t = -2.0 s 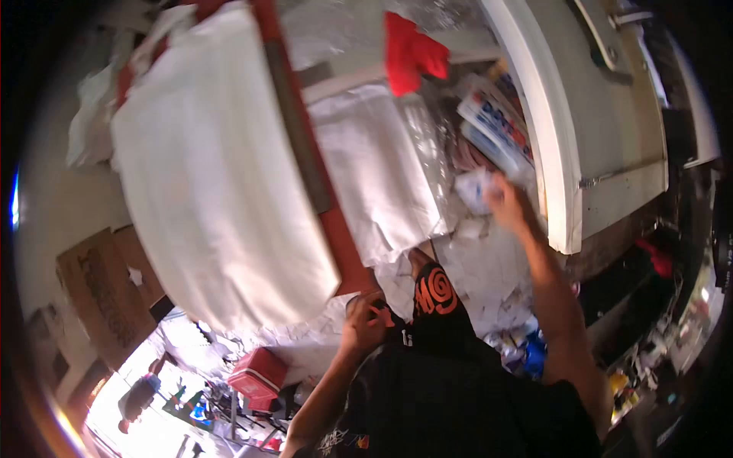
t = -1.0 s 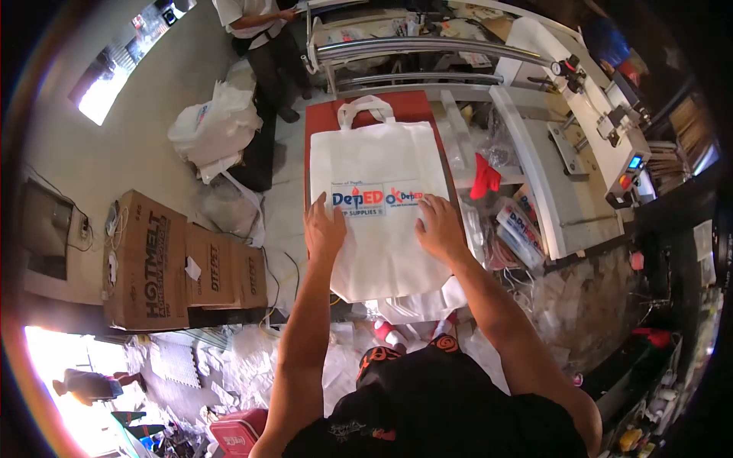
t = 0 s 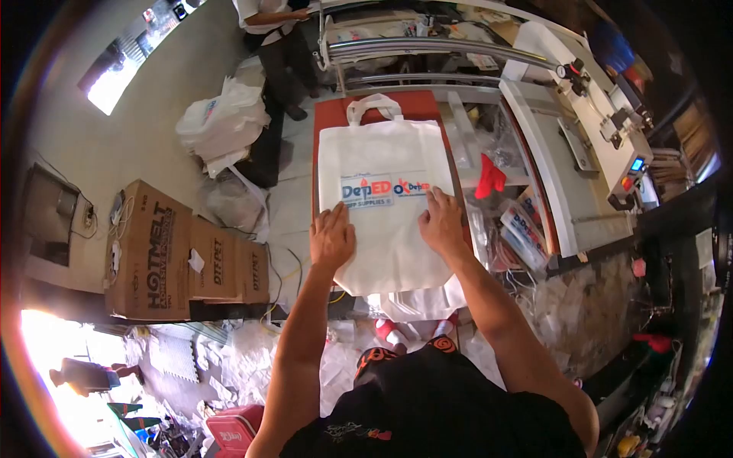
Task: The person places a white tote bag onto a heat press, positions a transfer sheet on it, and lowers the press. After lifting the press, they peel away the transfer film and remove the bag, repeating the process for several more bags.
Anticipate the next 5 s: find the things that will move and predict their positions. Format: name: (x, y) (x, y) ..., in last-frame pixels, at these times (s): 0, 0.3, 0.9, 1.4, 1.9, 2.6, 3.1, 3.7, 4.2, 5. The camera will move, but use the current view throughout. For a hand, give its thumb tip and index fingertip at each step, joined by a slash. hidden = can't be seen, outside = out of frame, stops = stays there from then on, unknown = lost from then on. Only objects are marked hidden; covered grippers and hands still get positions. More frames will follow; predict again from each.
heat press head with control panel: (584, 145) (584, 145) (592, 148) (553, 150) (430, 180) (419, 131) stops
DepED logo transfer sheet: hidden hidden hidden (593, 185) (593, 185) (593, 185) (573, 176) (580, 236) hidden hidden
white tote bag: (421, 302) (421, 302) (421, 302) (421, 302) (421, 302) (421, 302) (421, 302) (421, 302) (450, 265) (512, 299)
left hand: (349, 224)/(343, 204) (302, 236)/(293, 219) (305, 361)/(306, 361) (370, 361)/(370, 361) (415, 405)/(413, 406) (445, 427)/(448, 426) (499, 363)/(494, 365) (504, 374)/(499, 377) (490, 431)/(487, 432) (454, 356)/(454, 351)
right hand: (428, 210)/(431, 189) (473, 211)/(478, 191) (601, 194)/(611, 197) (559, 219)/(568, 205) (456, 235)/(456, 219) (559, 254)/(559, 238) (596, 167)/(596, 163) (585, 262)/(582, 260) (477, 264)/(485, 263) (552, 284)/(542, 263)

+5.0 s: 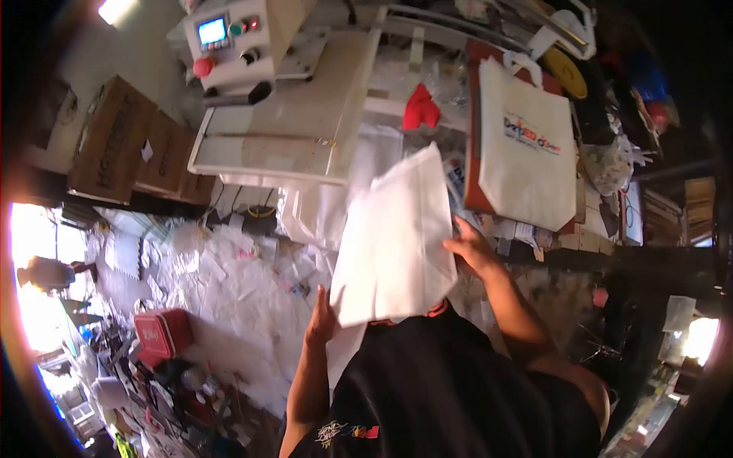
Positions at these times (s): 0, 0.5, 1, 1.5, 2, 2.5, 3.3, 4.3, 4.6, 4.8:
white tote bag: (395, 243) (532, 91) (522, 140) (529, 146) (519, 149) (524, 147) (529, 148) stops
DepED logo transfer sheet: hidden hidden hidden hidden hidden hidden hidden hidden (529, 289) (542, 235)
left hand: (321, 288)/(332, 287) outside (492, 140)/(489, 122) (504, 143)/(502, 125) (529, 96)/(523, 79) (495, 197)/(502, 186) (493, 166)/(487, 152) (338, 317)/(335, 313) (506, 276)/(512, 250) (510, 218)/(508, 208)
right hand: (445, 238)/(444, 211) (659, 111)/(644, 102) (571, 175)/(568, 163) (575, 179)/(580, 165) (546, 159)/(551, 140) (548, 157)/(556, 138) (574, 193)/(577, 192) (504, 230)/(507, 229) (522, 273)/(522, 269) (575, 219)/(575, 220)

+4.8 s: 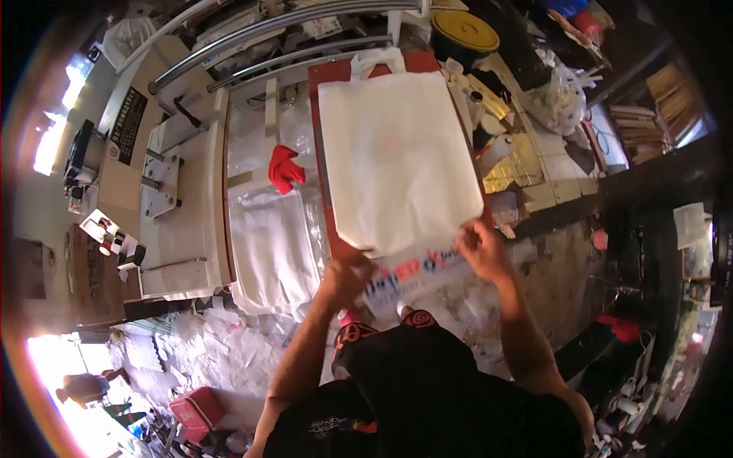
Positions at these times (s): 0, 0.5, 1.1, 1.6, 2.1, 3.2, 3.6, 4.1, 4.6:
heat press head with control panel: (151, 180) (151, 180) (151, 180) (151, 180) (151, 180) (151, 180) (143, 181) (194, 159) (297, 137)
DepED logo transfer sheet: (412, 273) (430, 131) (472, 115) (476, 112) (476, 111) (479, 112) (476, 127) stops
left hand: (370, 266)/(369, 254) (351, 186)/(344, 170) (376, 179)/(362, 159) (397, 179)/(389, 154) (382, 177)/(371, 154) (187, 225)/(167, 215) (143, 247)/(136, 247) (189, 238)/(181, 238) (346, 208)/(335, 207)
right hand: (458, 235)/(462, 233) (433, 121)/(435, 119) (443, 167)/(446, 148) (442, 168)/(441, 150) (443, 168)/(445, 149) (443, 168)/(444, 149) (442, 168)/(444, 149) (442, 168)/(446, 147) (452, 157)/(458, 139)

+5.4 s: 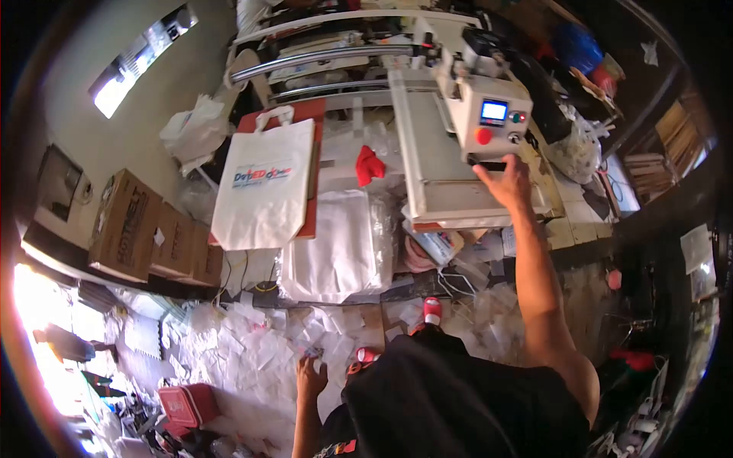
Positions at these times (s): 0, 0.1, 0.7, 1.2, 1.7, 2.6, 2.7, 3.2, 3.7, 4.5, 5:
DepED logo transfer sheet: (262, 175) (262, 175) (262, 175) (268, 176) (255, 314) hidden hidden hidden hidden hidden hidden
white tote bag: (330, 246) (330, 246) (330, 246) (330, 246) (330, 246) (344, 242) (344, 241) (313, 272) (267, 320) (271, 183) (267, 187)
left hand: (324, 362)/(316, 354) (314, 386)/(306, 381) (285, 385)/(286, 390) (258, 375)/(261, 378) (208, 338)/(209, 337) (235, 347)/(237, 349) (238, 347)/(238, 350) (262, 331)/(260, 318) (206, 287)/(205, 266) (219, 205)/(223, 200) (214, 212)/(216, 201)
right hand: (476, 167)/(505, 158) (477, 161)/(507, 156) (316, 158)/(317, 151) (299, 163)/(301, 159) (261, 300)/(262, 298) (360, 253)/(374, 252) (360, 252)/(374, 252) (317, 282)/(321, 278) (319, 301)/(343, 278) (302, 187)/(303, 178) (296, 195)/(293, 184)

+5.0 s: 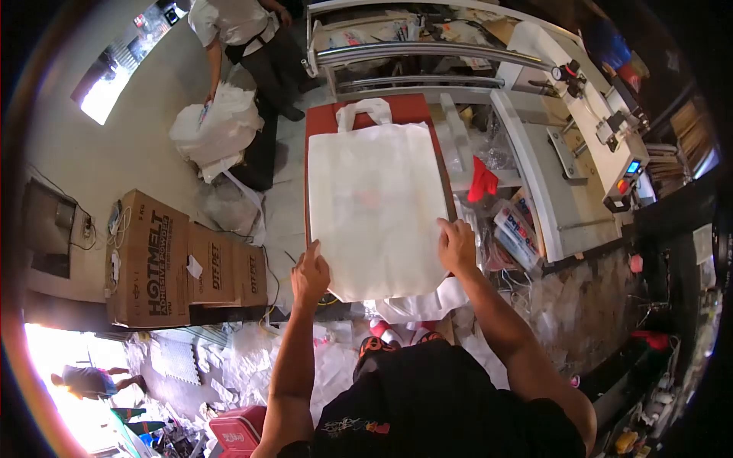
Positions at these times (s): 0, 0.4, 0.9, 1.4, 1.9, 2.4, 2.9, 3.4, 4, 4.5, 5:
DepED logo transfer sheet: hidden hidden (514, 227) (515, 229) (520, 232) (520, 228) (456, 284) (387, 220) stops
left hand: (319, 255)/(316, 238) (318, 263)/(314, 248) (330, 375)/(326, 372) (380, 377)/(374, 377) (379, 369)/(375, 367) (410, 347)/(409, 342) (417, 258)/(415, 259) (323, 222)/(318, 216) (318, 248)/(311, 239) (339, 241)/(328, 221) (343, 244)/(331, 221)
right hand: (444, 229)/(440, 217) (462, 230)/(464, 219) (519, 244)/(527, 236) (518, 223)/(529, 215) (528, 219)/(535, 215) (521, 249)/(521, 249) (478, 263)/(475, 247) (448, 223)/(459, 211) (452, 234)/(455, 229) (420, 238)/(423, 215) (397, 220)/(407, 190)

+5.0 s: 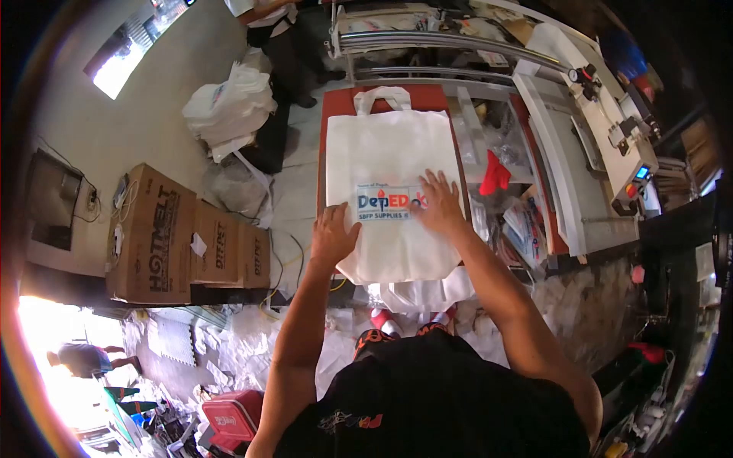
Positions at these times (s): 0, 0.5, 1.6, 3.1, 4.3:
heat press head with control panel: (596, 147) (596, 147) (596, 147) (596, 147) (522, 163)
DepED logo transfer sheet: (401, 202) (394, 183) (395, 185) stops
left hand: (356, 225)/(345, 201) (358, 232)/(344, 205) (360, 207)/(355, 188) (283, 243)/(274, 230) (383, 361)/(380, 361)
right hand: (411, 205)/(423, 176) (397, 196)/(401, 170) (427, 207)/(435, 188) (551, 205)/(557, 201) (519, 223)/(524, 211)

